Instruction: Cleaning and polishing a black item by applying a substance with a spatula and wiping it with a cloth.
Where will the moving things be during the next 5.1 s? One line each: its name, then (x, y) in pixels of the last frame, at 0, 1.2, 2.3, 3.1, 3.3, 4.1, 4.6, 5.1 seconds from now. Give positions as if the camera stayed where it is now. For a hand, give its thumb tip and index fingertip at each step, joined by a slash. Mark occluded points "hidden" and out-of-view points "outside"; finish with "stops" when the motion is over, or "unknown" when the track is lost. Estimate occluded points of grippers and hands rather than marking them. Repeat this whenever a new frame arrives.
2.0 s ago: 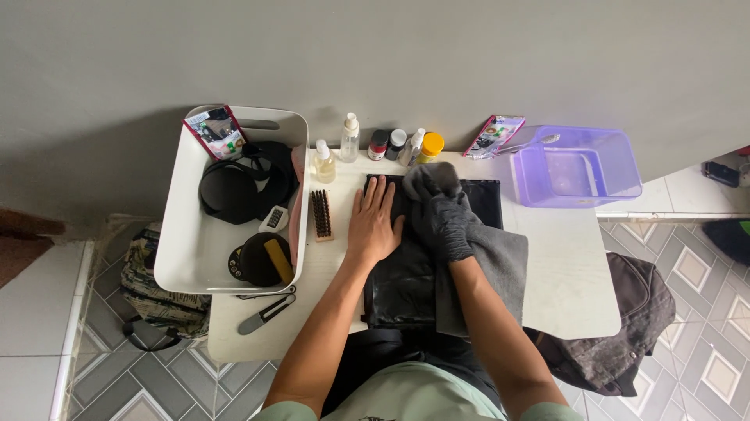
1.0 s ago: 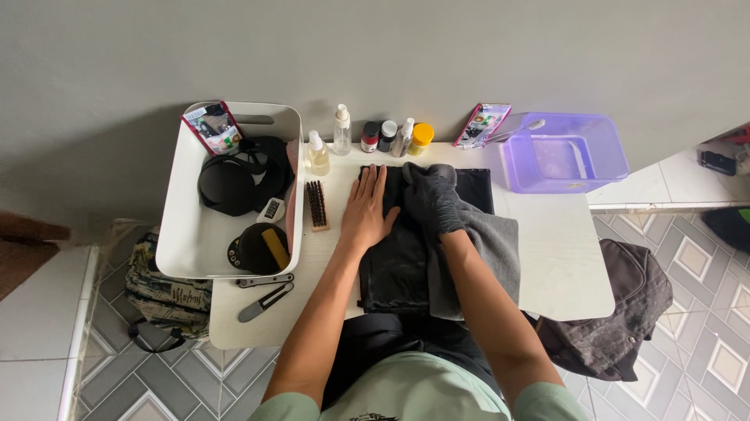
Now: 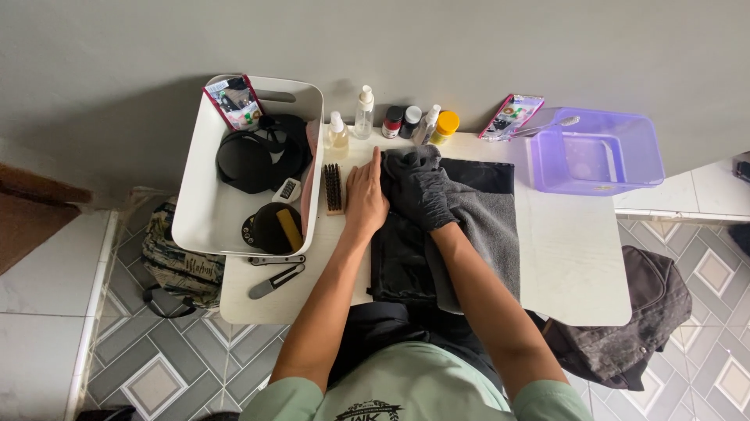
gray microfiber cloth: (464, 222) (463, 268) (479, 247) (505, 247) (464, 227) (554, 275) (597, 283) (612, 324)
left hand: (373, 191)/(377, 147) (377, 190)/(387, 160) (396, 218)/(399, 191) (407, 220)/(400, 191) (405, 222)/(403, 191) (408, 221)/(400, 190) (496, 276)/(509, 250) (620, 340)/(613, 321)
right hand: (390, 184)/(386, 159) (401, 335)/(398, 310) (421, 260)/(422, 220) (465, 224)/(466, 205) (401, 208)/(400, 180) (532, 232)/(549, 210) (576, 267)/(585, 264) (629, 335)/(647, 312)

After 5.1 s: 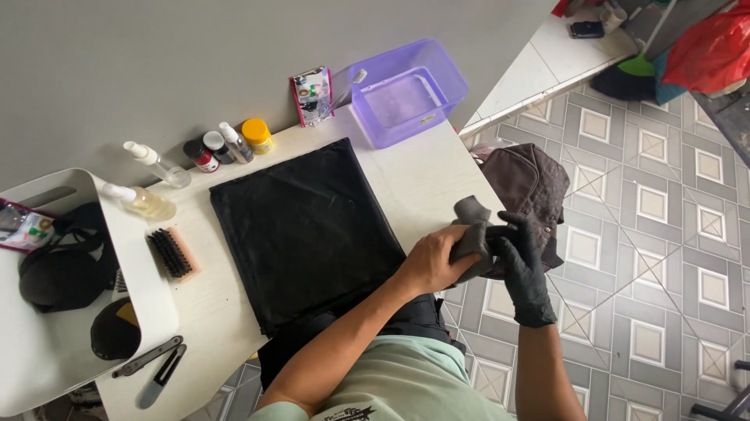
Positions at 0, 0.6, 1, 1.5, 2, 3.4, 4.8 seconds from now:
gray microfiber cloth: (478, 239) (514, 261) (534, 205) (449, 198) (441, 201) (439, 209) (439, 209)
flat black square pouch: (305, 232) (305, 232) (305, 232) (305, 232) (309, 230) (325, 237) (293, 276)
left hand: (480, 253)/(473, 237) (484, 276)/(465, 273) (496, 232)/(477, 230) (425, 221)/(413, 224) (384, 277)/(393, 250) (287, 312)/(277, 328) (240, 276)/(210, 264)
right hand: (496, 240)/(501, 212) (557, 256)/(550, 242) (583, 154)/(583, 143) (439, 181)/(458, 156) (461, 184)/(465, 164) (409, 223)/(419, 205) (373, 259)/(373, 246)

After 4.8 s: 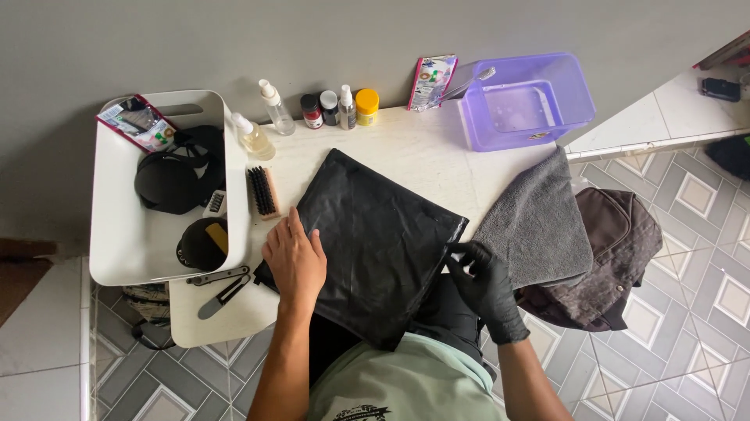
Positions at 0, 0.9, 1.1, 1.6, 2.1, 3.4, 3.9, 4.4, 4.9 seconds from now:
flat black square pouch: (361, 248) (383, 222) (380, 219) (375, 211) stops
clear-handled toothbrush: (468, 85) (468, 85) (468, 85) (468, 85) (468, 85) (522, 110) (526, 131) (458, 159) (447, 164)
left hand: (315, 231)/(293, 212) (385, 182)/(380, 158) (383, 190)/(372, 159) (380, 182)/(367, 149) (380, 182)/(368, 154) (378, 184)/(368, 154) (375, 189)/(366, 157) stops
right hand: (442, 257)/(445, 245) (455, 261)/(464, 235) (431, 264)/(436, 229) (429, 253)/(436, 213) (420, 127)/(439, 96) (534, 111)/(534, 108) (539, 144)/(530, 128) (471, 166)/(461, 157) (462, 172)/(453, 163)

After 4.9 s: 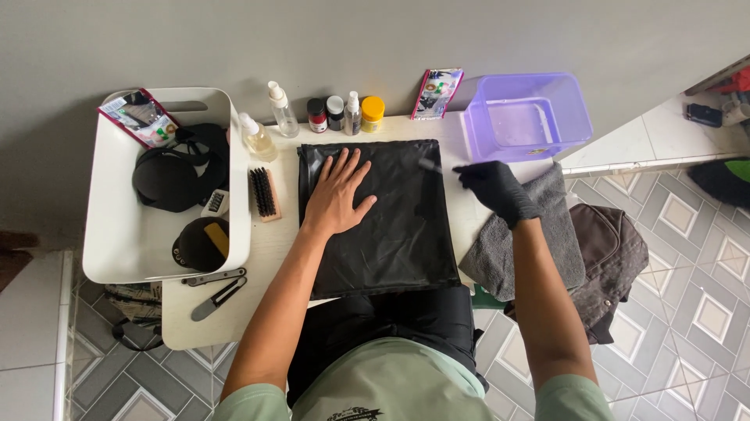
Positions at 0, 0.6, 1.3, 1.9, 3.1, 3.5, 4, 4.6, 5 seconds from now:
clear-handled toothbrush: (449, 171) (450, 161) (446, 175) (461, 184) (522, 133) (456, 246) (464, 228) (468, 270) (469, 268)
right hand: (463, 180)/(455, 171) (457, 171)/(453, 162) (457, 185)/(451, 177) (474, 194)/(466, 185) (542, 142)/(535, 133) (470, 238)/(463, 233) (476, 238)/(469, 230) (484, 265)/(474, 260) (485, 266)/(478, 262)

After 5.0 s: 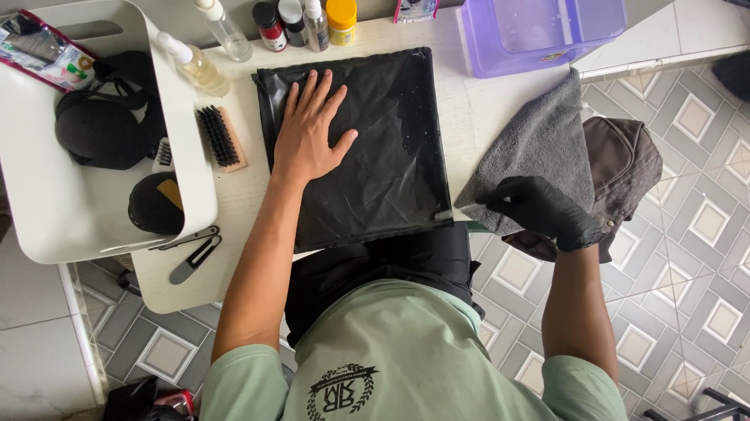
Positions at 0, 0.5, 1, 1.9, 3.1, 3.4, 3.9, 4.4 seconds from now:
clear-handled toothbrush: (469, 207) (458, 208) (456, 164) (447, 161) (467, 156) (461, 158) (443, 131) (436, 80)
right hand: (487, 202)/(479, 198) (470, 200)/(467, 197) (468, 171)/(463, 162) (456, 164)/(453, 157) (480, 151)/(475, 141) (471, 151)/(466, 141) (454, 134)/(453, 125) (444, 86)/(444, 81)

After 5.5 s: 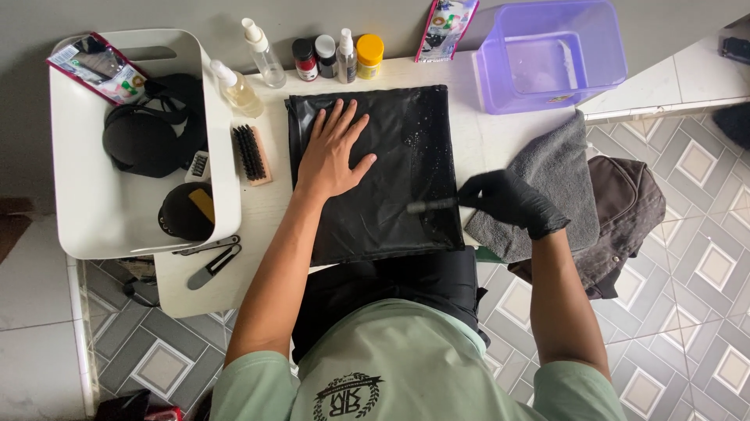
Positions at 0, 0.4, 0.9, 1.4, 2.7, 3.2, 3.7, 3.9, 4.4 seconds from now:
clear-handled toothbrush: (448, 202) (452, 217) (457, 237) (453, 223) (442, 186) (448, 212) (466, 230) (447, 257) (462, 269)
right hand: (460, 199)/(457, 193) (467, 221)/(463, 214) (471, 236)/(466, 231) (468, 217)/(464, 211) (455, 176)/(451, 169) (462, 214)/(461, 212) (480, 238)/(481, 238) (463, 270)/(464, 265) (462, 284)/(464, 284)

